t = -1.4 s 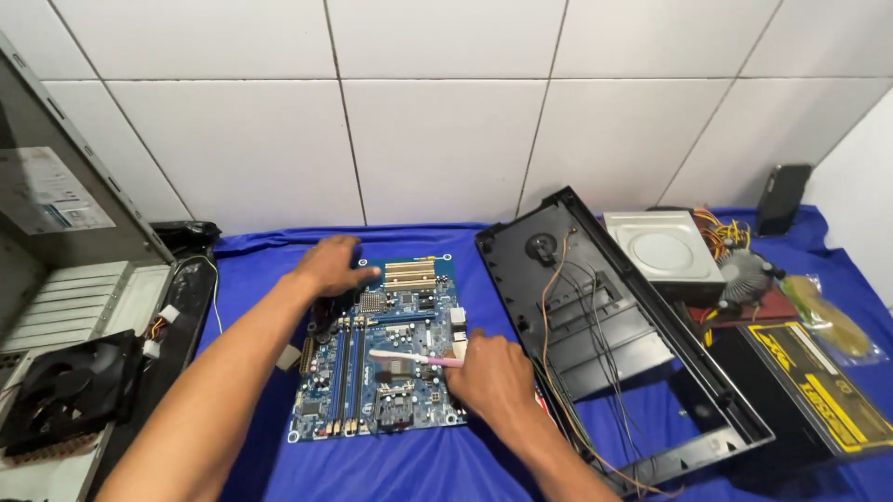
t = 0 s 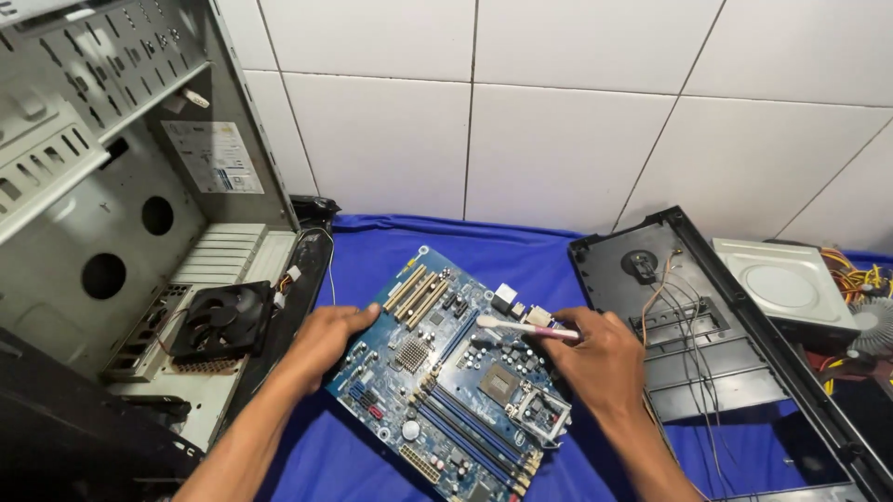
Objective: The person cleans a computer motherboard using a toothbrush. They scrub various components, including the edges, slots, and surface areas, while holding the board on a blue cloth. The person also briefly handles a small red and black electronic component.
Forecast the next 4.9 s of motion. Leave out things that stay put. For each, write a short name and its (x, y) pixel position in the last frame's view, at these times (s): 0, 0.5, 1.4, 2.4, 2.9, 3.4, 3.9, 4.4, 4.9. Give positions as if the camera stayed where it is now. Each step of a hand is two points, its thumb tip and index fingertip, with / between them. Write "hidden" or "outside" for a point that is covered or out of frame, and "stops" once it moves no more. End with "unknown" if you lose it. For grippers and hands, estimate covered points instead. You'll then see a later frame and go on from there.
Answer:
blue motherboard: (449, 379) (451, 318) (472, 331) (466, 336) (483, 313) (525, 273) (547, 274) (557, 282) (556, 282)
pink and white toothbrush: (537, 329) (562, 285) (562, 308) (555, 315) (558, 314) (561, 304) (568, 309) (577, 333) (577, 334)
left hand: (379, 307)/(373, 338) (352, 310)/(360, 319) (367, 327)/(365, 336) (370, 337)/(383, 339) (398, 305)/(403, 295) (496, 236)/(493, 234) (526, 225)/(520, 229) (553, 229)/(550, 236) (554, 231)/(550, 229)
right hand: (534, 335)/(557, 317) (556, 313)/(550, 329) (556, 324)/(568, 339) (553, 333)/(574, 349) (559, 338)/(569, 341) (562, 330)/(562, 328) (563, 329)/(564, 352) (563, 330)/(571, 353) (563, 330)/(573, 355)

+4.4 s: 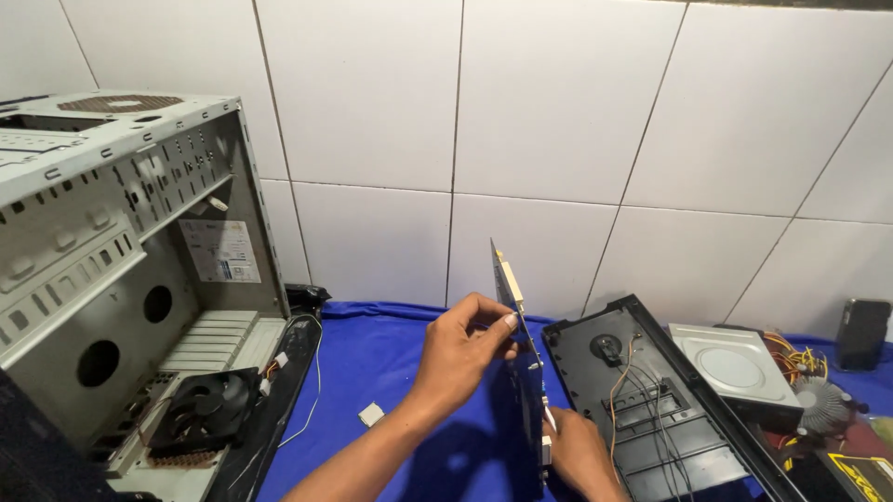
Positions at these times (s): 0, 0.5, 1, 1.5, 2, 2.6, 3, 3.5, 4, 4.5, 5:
blue motherboard: (525, 365) (524, 366) (528, 360) (511, 350) (517, 348) (515, 352) (522, 350) (522, 347) stops
pink and white toothbrush: (550, 417) (549, 418) (567, 367) (555, 278) (546, 283) (538, 288) (570, 311) (570, 326) (562, 324) stops
left hand: (514, 318)/(512, 325) (515, 320)/(512, 318) (513, 319)/(511, 318) (509, 318)/(506, 318) (514, 314)/(508, 319) (513, 316)/(510, 318) (527, 368)/(510, 331) (542, 369)/(542, 358) (541, 364)/(540, 358) (536, 360)/(533, 360) (536, 358)/(535, 363)
right hand: (536, 414)/(546, 438) (536, 414)/(548, 440) (566, 395)/(566, 393) (525, 314)/(521, 313) (526, 313)/(522, 315) (526, 318)/(522, 316) (565, 348)/(565, 356) (563, 372)/(559, 367) (552, 370)/(559, 371) (550, 365)/(552, 367) (553, 365)/(559, 373)

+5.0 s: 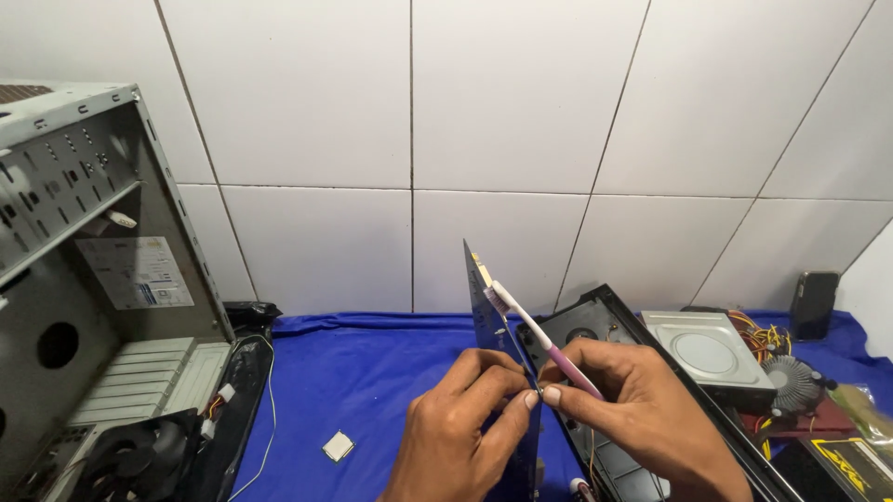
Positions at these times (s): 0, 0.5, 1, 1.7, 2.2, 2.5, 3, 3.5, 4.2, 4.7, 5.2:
blue motherboard: (508, 370) (506, 370) (498, 369) (424, 448) (423, 469) (424, 474) (418, 474) (408, 473) (412, 468) (419, 461) (419, 459)
pink and white toothbrush: (550, 347) (547, 347) (529, 350) outside outside outside outside outside hidden hidden hidden
screwdriver with stars-and-stripes handle: (582, 489) (582, 489) (582, 489) (582, 489) (582, 489) (565, 500) outside outside outside outside outside
left hand: (528, 394)/(527, 398) (530, 397)/(524, 397) (516, 401)/(512, 404) outside outside outside outside outside outside outside outside
right hand: (543, 391)/(550, 399) (539, 395)/(552, 402) (524, 404)/(539, 404) outside outside outside/(592, 484) outside/(591, 482) outside/(496, 462) outside/(464, 485) outside/(449, 493) outside/(407, 480)

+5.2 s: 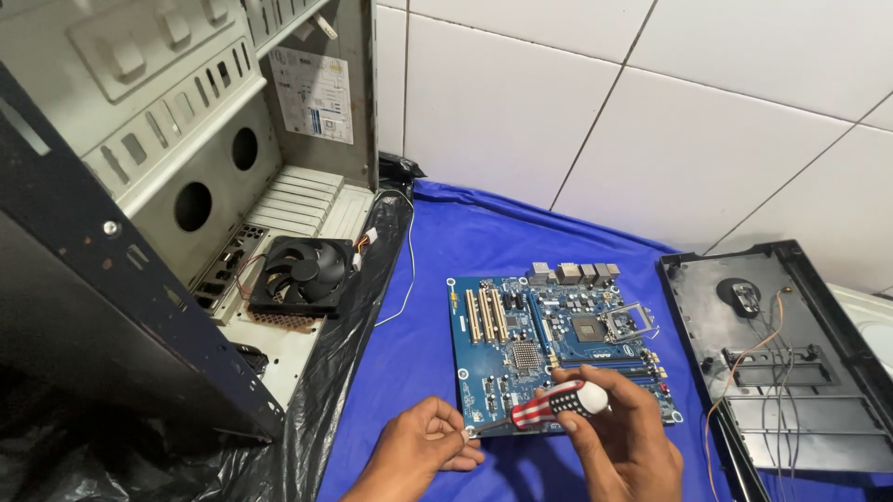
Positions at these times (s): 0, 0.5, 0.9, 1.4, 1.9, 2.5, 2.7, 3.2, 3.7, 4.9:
screwdriver with stars-and-stripes handle: (547, 407) (529, 409) (525, 419) (517, 403) (516, 399) (524, 406) (527, 406) (525, 407) (530, 405) (675, 338)
left hand: (463, 432)/(464, 431) (466, 435)/(458, 402) (469, 440)/(462, 394) (471, 441)/(463, 398) (466, 442)/(467, 408) (467, 444)/(464, 417) (466, 444)/(463, 417) (466, 444)/(463, 422) (466, 446)/(463, 422) (462, 437)/(462, 414)
right hand: (561, 416)/(584, 371) (541, 414)/(546, 368) (523, 427)/(547, 374) (514, 411)/(530, 360) (533, 402)/(535, 352) (538, 413)/(545, 368) (546, 414)/(545, 369) (538, 412)/(546, 359) (539, 414)/(554, 354) (711, 322)/(709, 272)

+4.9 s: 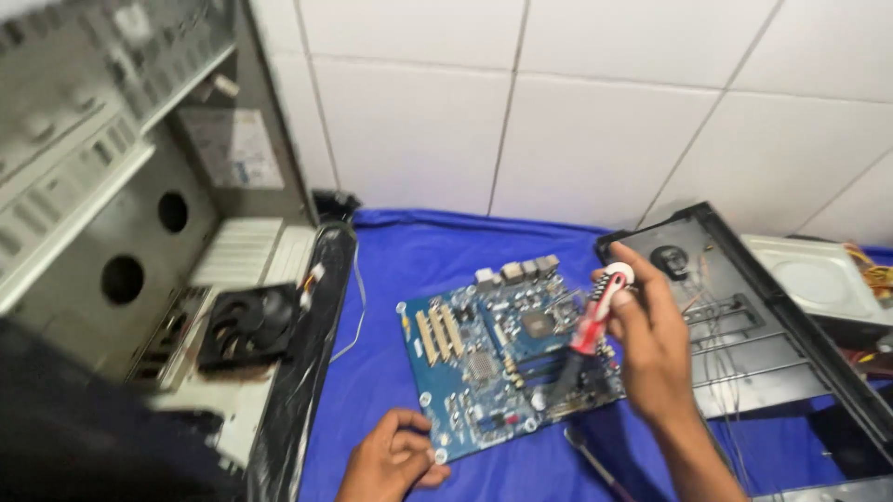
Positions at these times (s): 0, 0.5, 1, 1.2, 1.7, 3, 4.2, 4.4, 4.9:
blue motherboard: (505, 357) (496, 351) (490, 336) (496, 321) (499, 310) (490, 342) (511, 368) (508, 368) (501, 365)
pink and white toothbrush: (600, 467) (600, 467) (600, 467) (600, 467) (600, 467) (600, 467) (600, 467) (600, 467) (614, 404)
screwdriver with stars-and-stripes handle: (596, 315) (612, 334) (633, 331) (644, 339) (661, 370) (636, 356) (621, 367) stops
right hand: (620, 294)/(614, 248) (585, 335)/(610, 331) (596, 329)/(610, 308) (607, 326)/(603, 337) (632, 314)/(620, 342) (595, 344)/(632, 379) (584, 362)/(623, 404) (586, 363)/(625, 402) (600, 359)/(613, 347)

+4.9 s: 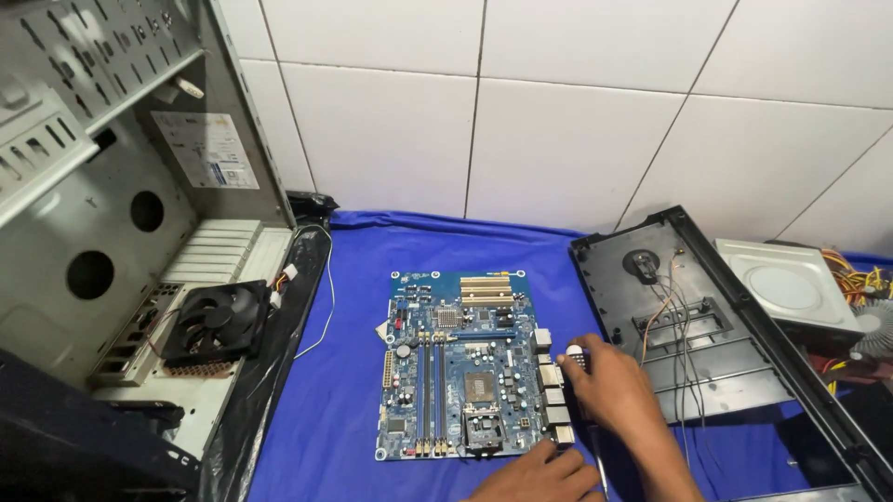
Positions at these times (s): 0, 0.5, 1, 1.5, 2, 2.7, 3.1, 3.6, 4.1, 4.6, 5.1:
pink and white toothbrush: (560, 403) (557, 337) (477, 348) (508, 354) (531, 379) (526, 354) (487, 329) (458, 341) (450, 329) (446, 337) (478, 286)
screwdriver with stars-and-stripes handle: (578, 368) (568, 385) (568, 385) (568, 385) (568, 385) (568, 385) (568, 385) (568, 385) (568, 385) (568, 385) hidden
left hand: (595, 496)/(584, 498) (542, 362)/(541, 345) (466, 348)/(469, 341) (431, 349)/(418, 311) (431, 349)/(422, 312) (429, 347)/(421, 312) (436, 356)/(434, 315) stops
right hand: (562, 358)/(578, 346) (568, 341)/(558, 320) (514, 369)/(507, 345) (527, 349)/(527, 348) (537, 367)/(550, 369) (541, 347)/(556, 344) (525, 370)/(491, 331) (455, 395)/(454, 365) (445, 376)/(448, 349) (445, 388)/(444, 354) (496, 324)/(483, 297)

